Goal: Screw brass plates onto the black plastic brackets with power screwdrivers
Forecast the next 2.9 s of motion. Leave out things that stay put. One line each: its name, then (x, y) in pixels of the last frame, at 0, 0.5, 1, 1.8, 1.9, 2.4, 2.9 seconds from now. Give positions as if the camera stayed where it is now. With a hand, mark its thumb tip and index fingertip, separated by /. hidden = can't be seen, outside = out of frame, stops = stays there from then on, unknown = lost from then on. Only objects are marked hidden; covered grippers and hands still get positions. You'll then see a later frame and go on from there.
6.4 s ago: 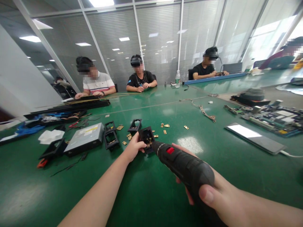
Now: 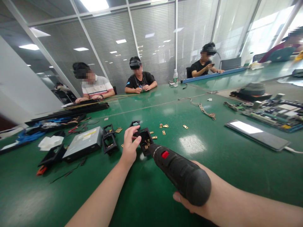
left hand: (140, 135)/(141, 128) (148, 142)/(150, 137) (148, 142)/(151, 142) (139, 136)/(139, 126) (138, 135)/(138, 126) (145, 140)/(144, 132) unknown
right hand: (168, 203)/(165, 176) (175, 198)/(170, 171) (171, 198)/(164, 169) (164, 194)/(164, 173) (161, 192)/(164, 174) (170, 201)/(168, 171) (172, 203)/(171, 180)

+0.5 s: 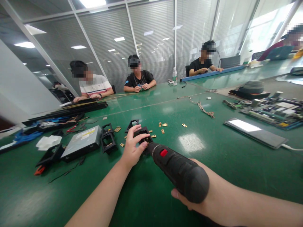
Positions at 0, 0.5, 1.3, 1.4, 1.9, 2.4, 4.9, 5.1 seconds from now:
left hand: (147, 141)/(149, 136) (147, 141)/(150, 141) (138, 135)/(137, 125) (137, 134)/(137, 125) (144, 139)/(143, 131) unknown
right hand: (174, 196)/(169, 170) (170, 196)/(163, 168) (163, 193)/(163, 172) (160, 191)/(162, 172) (168, 199)/(166, 169) (171, 201)/(169, 179) (186, 207)/(160, 153) (186, 207)/(159, 154)

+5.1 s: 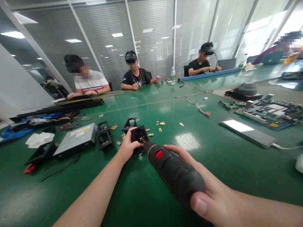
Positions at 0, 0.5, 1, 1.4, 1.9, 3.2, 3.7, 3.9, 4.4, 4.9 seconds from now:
right hand: (183, 203)/(157, 152) (182, 202)/(156, 152) (178, 211)/(156, 151) (180, 213)/(156, 152) (184, 203)/(158, 150) (182, 202)/(156, 150) (179, 206)/(156, 151) (179, 205)/(156, 151) (177, 204)/(156, 150) (172, 225)/(154, 152)

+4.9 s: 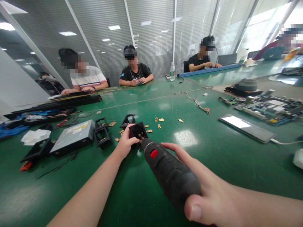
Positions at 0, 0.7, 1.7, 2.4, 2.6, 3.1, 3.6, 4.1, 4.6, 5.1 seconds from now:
black power screwdriver with red switch: (170, 173) (172, 170) (171, 165) (172, 165) (172, 165) stops
left hand: (138, 140)/(137, 128) (138, 140)/(137, 127) (137, 141)/(136, 128) (137, 140)/(136, 128) (138, 140)/(136, 127) (138, 139)/(137, 127) (139, 139)/(136, 128) (139, 138)/(136, 127) (139, 138)/(137, 128) (130, 124)/(136, 126)
right hand: (169, 223)/(153, 148) (184, 217)/(151, 147) (189, 206)/(152, 144) (191, 196)/(153, 144) (189, 200)/(153, 144) (201, 201)/(150, 144) (209, 194)/(147, 144) (195, 207)/(148, 145) (205, 199)/(149, 142) (200, 206)/(149, 145)

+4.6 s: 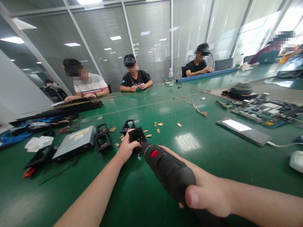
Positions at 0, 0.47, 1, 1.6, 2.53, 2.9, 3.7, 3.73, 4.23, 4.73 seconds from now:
left hand: (139, 143)/(137, 132) (130, 130)/(136, 131) stops
right hand: (193, 198)/(148, 147) (189, 205)/(148, 150) (190, 195)/(146, 148) (191, 197)/(150, 150) (193, 202)/(147, 150) (191, 202)/(146, 153) (191, 202)/(148, 152) (191, 202)/(148, 152) (192, 205)/(148, 150) (191, 206)/(147, 150)

